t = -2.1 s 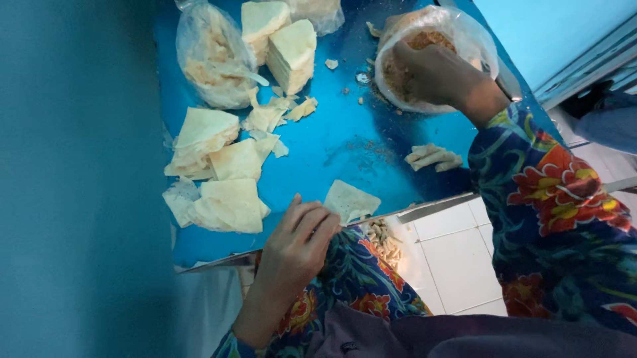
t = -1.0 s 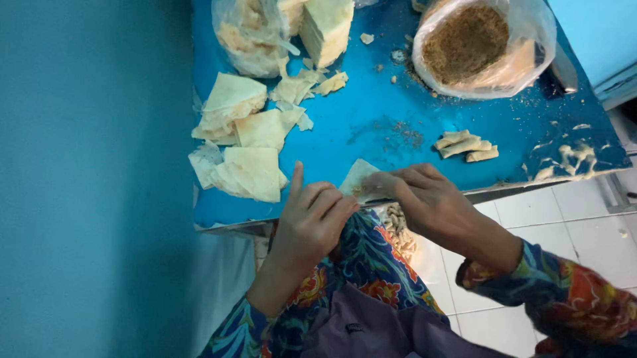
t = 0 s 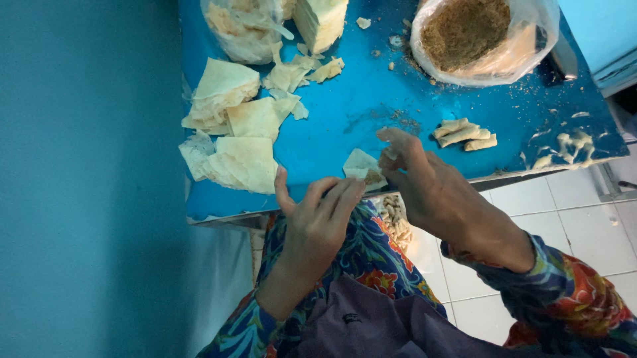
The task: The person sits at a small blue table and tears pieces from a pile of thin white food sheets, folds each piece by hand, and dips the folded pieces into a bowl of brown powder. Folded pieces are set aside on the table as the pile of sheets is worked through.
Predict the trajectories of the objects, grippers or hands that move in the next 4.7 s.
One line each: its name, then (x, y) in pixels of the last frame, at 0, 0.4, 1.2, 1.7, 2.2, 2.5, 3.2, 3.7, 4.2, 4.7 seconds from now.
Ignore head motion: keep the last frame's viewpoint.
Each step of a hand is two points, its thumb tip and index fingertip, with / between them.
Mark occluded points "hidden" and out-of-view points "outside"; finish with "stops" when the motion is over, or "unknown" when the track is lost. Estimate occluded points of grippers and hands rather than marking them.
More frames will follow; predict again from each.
thin white wrapper sheet: (364, 171) (363, 167) (358, 159) (360, 158) (359, 165) (355, 161) (446, 152) (461, 154) stops
small stack of white wrapper sheets: (246, 164) (246, 164) (246, 164) (246, 164) (246, 164) (246, 164) (261, 166) (285, 148) (298, 155) (296, 153)
left hand: (352, 197)/(359, 182) (359, 184)/(360, 179) (353, 168)/(353, 172) (350, 171)/(348, 167) (346, 177)/(342, 179) (375, 182)/(348, 151) (253, 156)/(248, 162) (277, 140)/(262, 127) (315, 162)/(297, 132) (317, 166)/(293, 138)
right hand: (390, 177)/(385, 136) (375, 197)/(366, 142) (378, 179)/(362, 143) (383, 177)/(362, 141) (381, 175)/(370, 146) (389, 181)/(367, 148) (455, 157)/(462, 128) (403, 171)/(420, 130) (333, 170)/(334, 116) (341, 152)/(345, 114)

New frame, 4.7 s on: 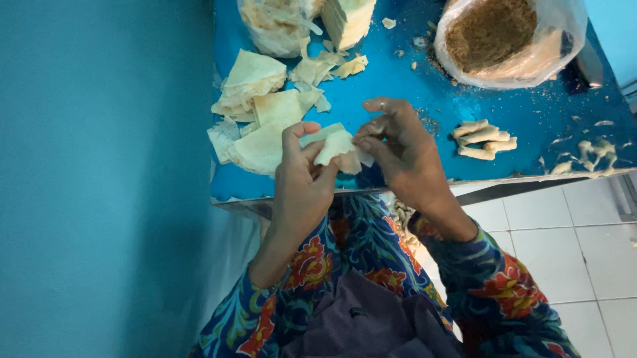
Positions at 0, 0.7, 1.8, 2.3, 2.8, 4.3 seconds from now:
thin white wrapper sheet: (336, 149) (337, 154) (367, 158) (382, 155) (382, 153) (373, 156)
small stack of white wrapper sheets: (318, 142) (325, 144) (307, 138) (275, 147) stops
torn white wrapper scrap: hidden (316, 72) (308, 97) stops
left hand: (338, 155)/(317, 127) (326, 149)/(322, 128) (310, 145)/(301, 119) (366, 192)/(365, 177) (366, 193)/(368, 174) (357, 196)/(363, 177)
right hand: (363, 142)/(369, 105) (343, 67)/(341, 24) (399, 168)/(377, 128) (623, 223)/(598, 178) (611, 207)/(578, 179) (395, 151)/(371, 130)

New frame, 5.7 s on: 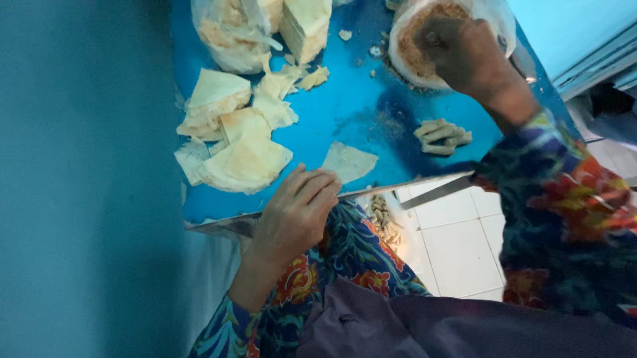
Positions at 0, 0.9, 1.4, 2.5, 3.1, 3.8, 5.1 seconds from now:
thin white wrapper sheet: (348, 162) (343, 163) (338, 167) (343, 164) (345, 152) (343, 147) (330, 137)
left hand: (336, 204)/(339, 185) (324, 183)/(309, 175) (323, 179)/(313, 180) (338, 190)/(342, 175) (335, 167)/(338, 146) (332, 157)/(330, 159) (340, 151)/(313, 111)
right hand: (427, 44)/(416, 33) (380, 100)/(380, 85) (360, 174)/(330, 152) (376, 173)/(348, 135) (343, 159)/(322, 122) (345, 155)/(327, 115) (364, 160)/(333, 111)

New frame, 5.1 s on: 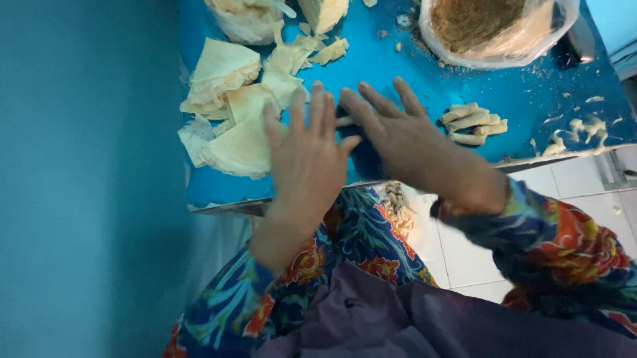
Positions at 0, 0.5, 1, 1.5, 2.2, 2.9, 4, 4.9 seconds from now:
thin white wrapper sheet: (344, 121) (367, 107) (452, 105) hidden hidden hidden hidden hidden
thin white wrapper sheet: hidden hidden hidden hidden (386, 169) (369, 141) (360, 156) (351, 159)
small stack of white wrapper sheets: (242, 147) (272, 140) (271, 140) (296, 146) (350, 164) (246, 147) stops
left hand: (355, 137)/(327, 91) (253, 140)/(245, 121) (252, 142)/(244, 135) (277, 134)/(274, 129) (351, 159)/(347, 143) (359, 180)/(359, 165) (345, 192)/(352, 173) (340, 194)/(337, 180)
right hand: (381, 148)/(350, 91) (410, 96)/(392, 45) (450, 117)/(466, 58) (495, 126)/(520, 68) (401, 152)/(403, 111) (524, 150)/(517, 124) (416, 160)/(368, 144) (399, 185)/(396, 104)

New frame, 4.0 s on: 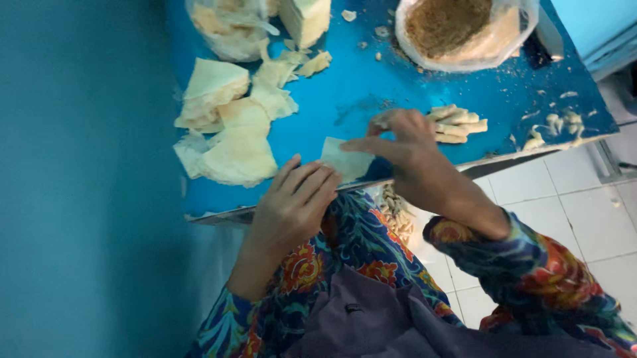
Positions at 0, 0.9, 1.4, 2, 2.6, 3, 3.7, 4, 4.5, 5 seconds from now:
thin white wrapper sheet: (345, 159) (337, 162) (340, 163) (340, 162) (340, 162) (334, 166) (336, 163) stops
left hand: (334, 194)/(338, 175) (329, 197)/(325, 183) stops
right hand: (399, 160)/(352, 147) (380, 183)/(373, 108) (382, 174)/(402, 103) (378, 175)/(385, 108) (371, 144)/(356, 148) (353, 166)/(323, 151) (372, 170)/(327, 157) (383, 167)/(363, 166) (403, 175)/(367, 162) (393, 167)/(361, 145)

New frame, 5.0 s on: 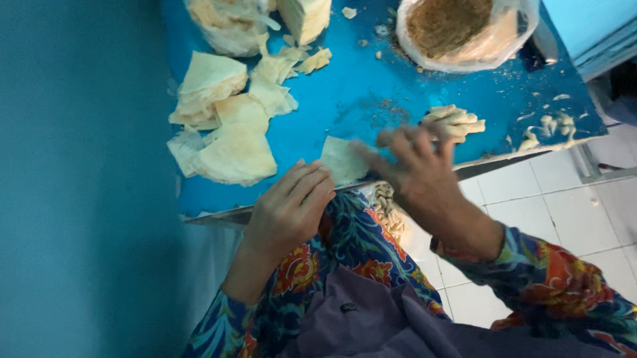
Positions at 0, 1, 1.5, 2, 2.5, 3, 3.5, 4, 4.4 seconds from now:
left hand: (332, 194)/(330, 182) (334, 192)/(330, 179) (330, 186)/(321, 171) (327, 180)/(309, 170) (325, 179)/(311, 179) (329, 180)/(318, 178) (326, 168)/(321, 165) (317, 169)/(321, 161) (317, 174)/(319, 163)
right hand: (394, 167)/(364, 144) (438, 4)/outside (424, 34)/outside (407, 73)/(413, 51) (369, 174)/(345, 162) (356, 176)/(337, 159) (366, 159)/(358, 139) (365, 167)/(348, 157) (378, 150)/(370, 130)

